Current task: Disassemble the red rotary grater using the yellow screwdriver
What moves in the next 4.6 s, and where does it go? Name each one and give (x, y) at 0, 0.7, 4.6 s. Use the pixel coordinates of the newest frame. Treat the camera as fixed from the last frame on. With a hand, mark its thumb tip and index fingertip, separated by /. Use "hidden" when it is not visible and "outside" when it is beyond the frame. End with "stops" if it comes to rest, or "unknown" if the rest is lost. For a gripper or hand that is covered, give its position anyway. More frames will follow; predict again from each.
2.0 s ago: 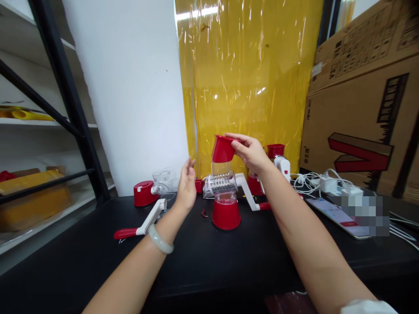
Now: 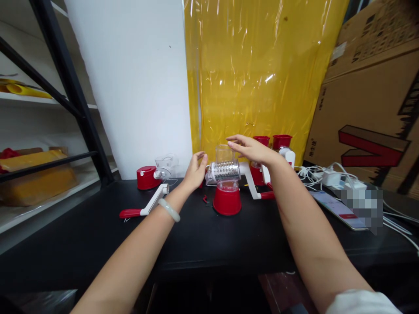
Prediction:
left hand: (206, 156)/(203, 154) (230, 182)/(217, 164) unknown
right hand: (226, 145)/(223, 143) (234, 178)/(244, 170) (231, 185)/(231, 177)

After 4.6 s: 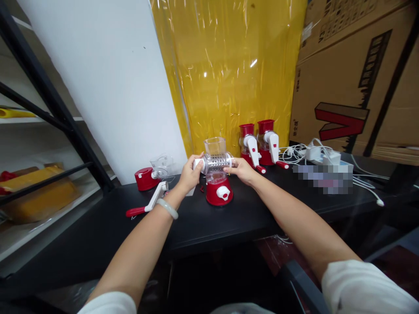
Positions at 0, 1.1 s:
red rotary grater with clear hopper: (217, 175) (215, 152)
right hand: (220, 171)/(220, 166) (217, 145)/(217, 140)

